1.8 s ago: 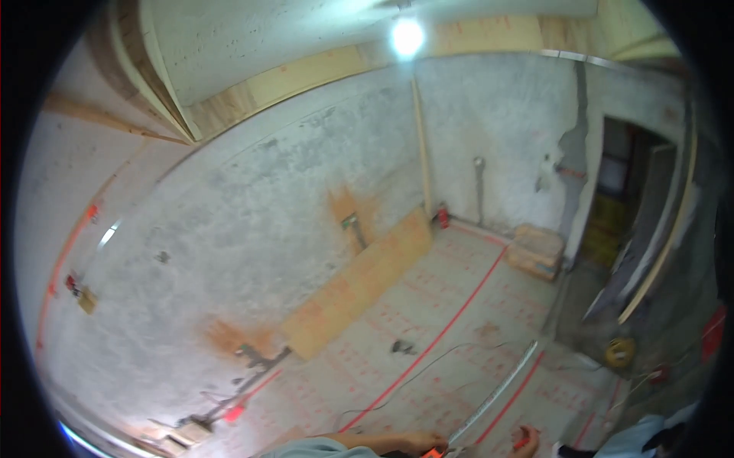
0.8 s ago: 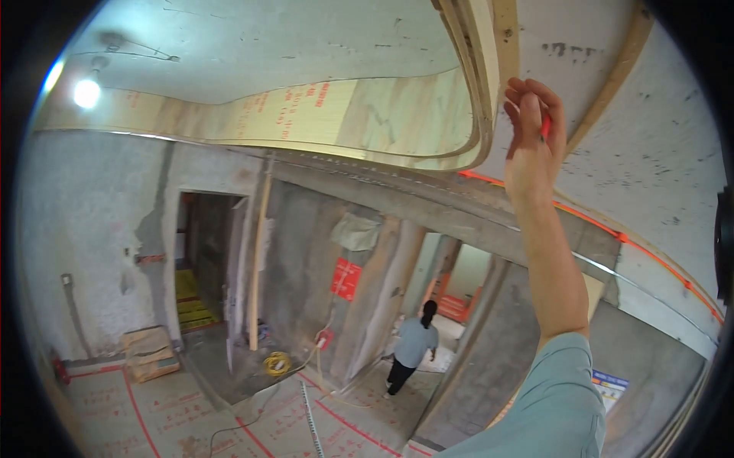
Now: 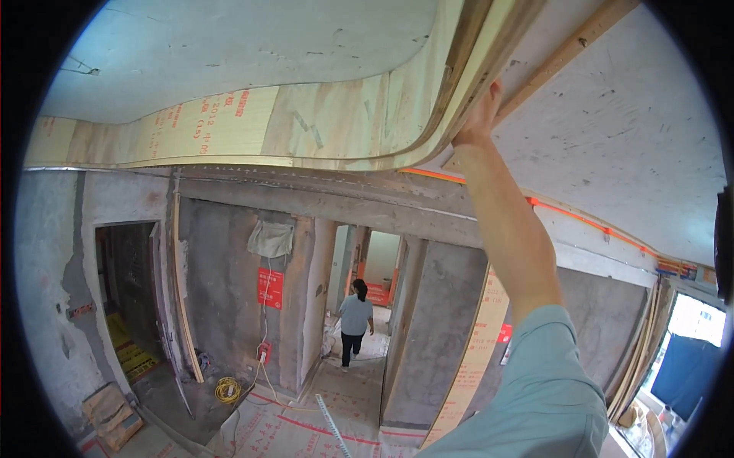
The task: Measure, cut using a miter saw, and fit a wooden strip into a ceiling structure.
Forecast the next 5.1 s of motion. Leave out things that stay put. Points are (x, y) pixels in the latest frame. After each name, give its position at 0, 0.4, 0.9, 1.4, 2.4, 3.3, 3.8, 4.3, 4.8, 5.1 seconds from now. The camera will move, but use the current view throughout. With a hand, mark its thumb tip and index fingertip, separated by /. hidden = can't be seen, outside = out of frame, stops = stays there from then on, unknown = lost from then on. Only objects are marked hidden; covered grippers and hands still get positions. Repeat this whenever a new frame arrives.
orange tape measure: (335, 431) (333, 428) outside outside (498, 391) (355, 324) (396, 333) (402, 341) (424, 345) (429, 329)
red carpenter pencil: hidden hidden (482, 85) (442, 168) (476, 382) (270, 415) (329, 400) (358, 399) (384, 392) (384, 391)
left hand: outside outside outside outside (506, 396)/(491, 398) (597, 70)/(586, 65) (584, 39)/(573, 35) (599, 36)/(598, 29) (600, 36)/(600, 25) (587, 44)/(585, 32)
right hand: (475, 55)/(463, 68) (477, 56)/(467, 64) (466, 55)/(457, 61) (449, 142)/(449, 123) (507, 372)/(509, 380) (260, 409)/(260, 415) (337, 400)/(334, 413) (369, 398)/(364, 409) (407, 396)/(413, 404) (407, 396)/(412, 404)

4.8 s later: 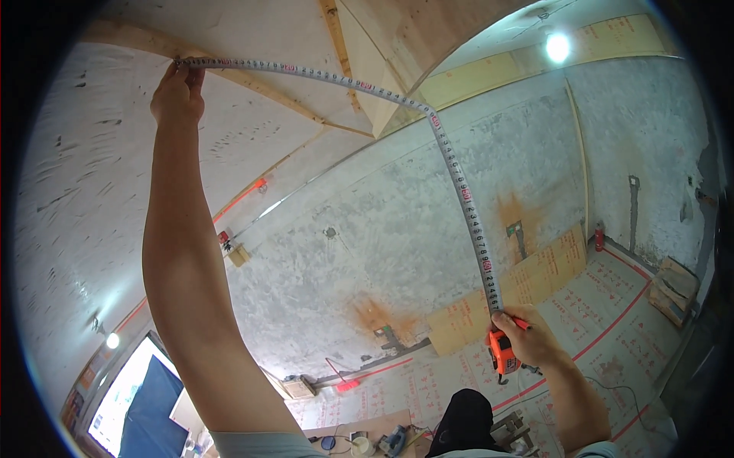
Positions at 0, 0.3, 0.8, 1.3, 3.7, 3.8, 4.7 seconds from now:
orange tape measure: (502, 350) (501, 350) (502, 354) (502, 353) (447, 352) (445, 357) (485, 365)
red carpenter pencil: (521, 323) (521, 323) (520, 329) (518, 330) (528, 331) (527, 334) (534, 340)
left hand: (182, 67)/(179, 62) (174, 62)/(170, 54) (166, 63)/(164, 56) (165, 63)/(165, 55) (189, 34)/(196, 26) (172, 53)/(176, 44) (196, 103)/(198, 92)
right hand: (496, 315)/(492, 332) (496, 316)/(493, 334) (495, 319)/(492, 338) (492, 322)/(488, 340) (504, 316)/(504, 334) (501, 320)/(503, 337) (511, 335)/(510, 347)

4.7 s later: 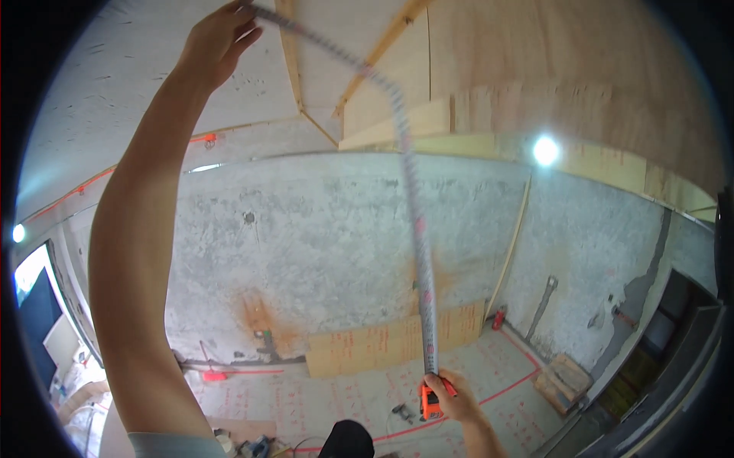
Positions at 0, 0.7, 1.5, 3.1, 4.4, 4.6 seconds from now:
orange tape measure: (431, 401) outside outside (390, 449) outside outside
red carpenter pencil: (450, 388) outside (397, 450) (394, 438) hidden hidden
left hand: (248, 14)/(256, 5) outside outside outside/(352, 457) outside outside
right hand: (429, 379)/(424, 389) outside (387, 444)/(384, 452) (391, 440)/(396, 440) outside outside

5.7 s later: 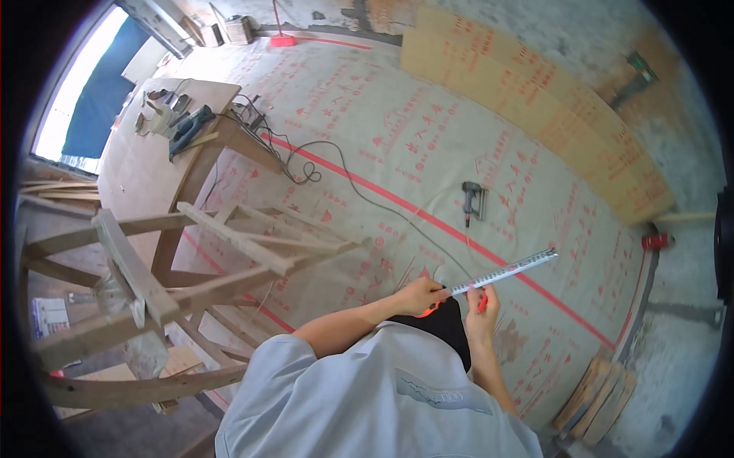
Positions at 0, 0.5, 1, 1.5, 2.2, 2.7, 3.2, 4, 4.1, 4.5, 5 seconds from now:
orange tape measure: (427, 308) (383, 150) (334, 52) (283, 34) (267, 66) (268, 94) (267, 104) (280, 121) stops
red carpenter pencil: (483, 302) (455, 72) (356, 14) (273, 11) (243, 73) (239, 115) (261, 126) (240, 115) (238, 114) hidden hidden
straight wooden strip: hidden hidden (213, 107) (213, 107) (213, 107) (218, 112) (228, 118) (247, 124) stops
left hand: (446, 293)/(439, 302) (391, 143)/(391, 157) (337, 43)/(340, 52) (282, 34)/(288, 37) (262, 72)/(268, 73) (262, 97)/(267, 96) (260, 105)/(264, 105) (276, 121)/(279, 120) (275, 121)/(279, 120) (272, 123)/(275, 123) (270, 123)/(273, 123)
right hand: (471, 288)/(471, 285) (440, 70)/(435, 72) (348, 17)/(346, 22) (268, 19)/(270, 21) (243, 77)/(245, 76) (237, 118)/(240, 116) (261, 124)/(262, 124) (239, 116)/(238, 118) stops

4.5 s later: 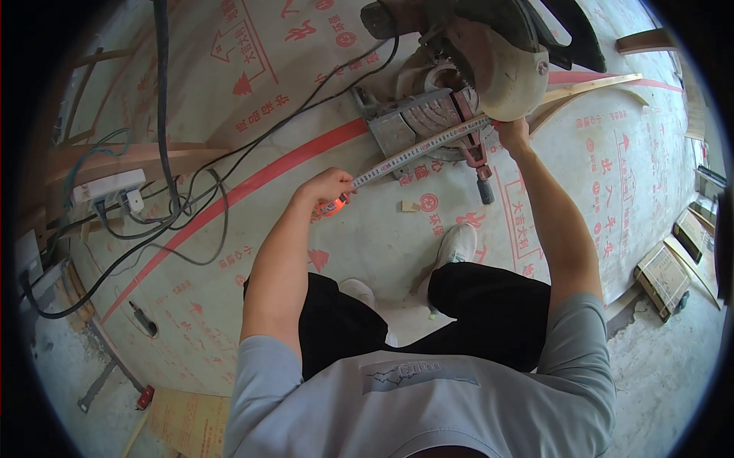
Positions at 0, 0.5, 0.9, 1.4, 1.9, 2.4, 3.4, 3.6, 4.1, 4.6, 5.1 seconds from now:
orange tape measure: (333, 205) (339, 203) (336, 203) (338, 200) (333, 199) (338, 201) (341, 199) (339, 201) (354, 228) stops
red carpenter pencil: hidden hidden hidden hidden hidden hidden (530, 122) (529, 144) (501, 196) stops
straight wooden strip: (477, 119) (477, 121) (473, 122) (477, 119) (475, 121) (479, 121) (472, 125) (470, 126) (457, 123) (436, 110) (424, 114)
miter saw: (482, 52) (482, 52) (482, 52) (482, 52) (482, 52) (482, 52) (482, 52) (482, 52) (482, 52) (486, 31) (478, 59)
left hand: (354, 186)/(355, 193) (360, 183)/(362, 189) (360, 184)/(362, 189) (359, 182)/(359, 190) (355, 184)/(355, 188) (358, 183)/(360, 185) (356, 184)/(360, 186) (356, 190)/(355, 193) (384, 227)/(386, 220) (364, 153)/(353, 141) (374, 140)/(361, 124)
right hand: (499, 119)/(499, 113) (493, 119)/(496, 111) (500, 115)/(503, 109) (507, 112)/(504, 110) (494, 120)/(492, 114) (518, 110)/(515, 112) (506, 116)/(505, 117) (509, 144)/(510, 142) (531, 174)/(532, 158) outside (566, 26)/(554, 38)

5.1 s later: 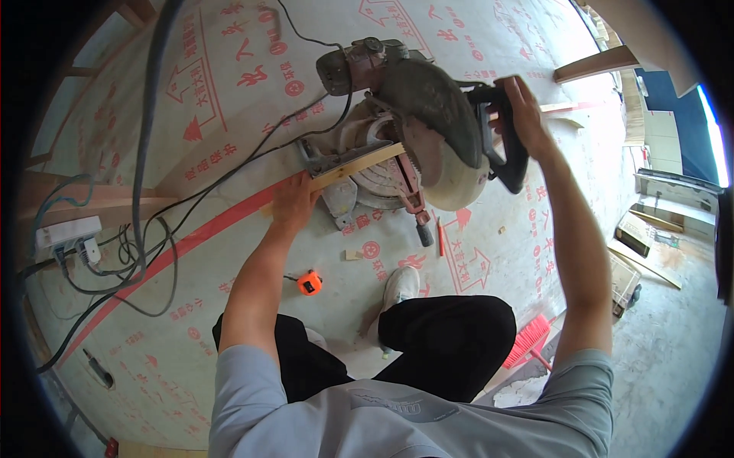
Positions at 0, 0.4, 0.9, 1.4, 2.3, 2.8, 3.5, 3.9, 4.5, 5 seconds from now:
straight wooden strip: (367, 160) (368, 160) (367, 163) (363, 164) (385, 189) (373, 186) stops
miter saw: (424, 114) (425, 126) (425, 127) (424, 133) (420, 94) (432, 113) (431, 131) stops
left hand: (321, 191)/(309, 175) (323, 191)/(310, 177) (324, 190)/(311, 178) (323, 191)/(311, 178) (376, 220)/(362, 213) (366, 217)/(359, 230) (363, 212)/(356, 230) (361, 213)/(354, 228) (362, 213)/(356, 228) (366, 215)/(361, 231)
right hand: (512, 78)/(498, 88) (525, 123)/(502, 118) (524, 134)/(502, 127) (513, 160)/(496, 150) (480, 16)/(482, 40) (511, 60)/(496, 69) (525, 124)/(503, 115) (524, 130)/(503, 120) (523, 137)/(503, 127) (525, 126)/(503, 117)

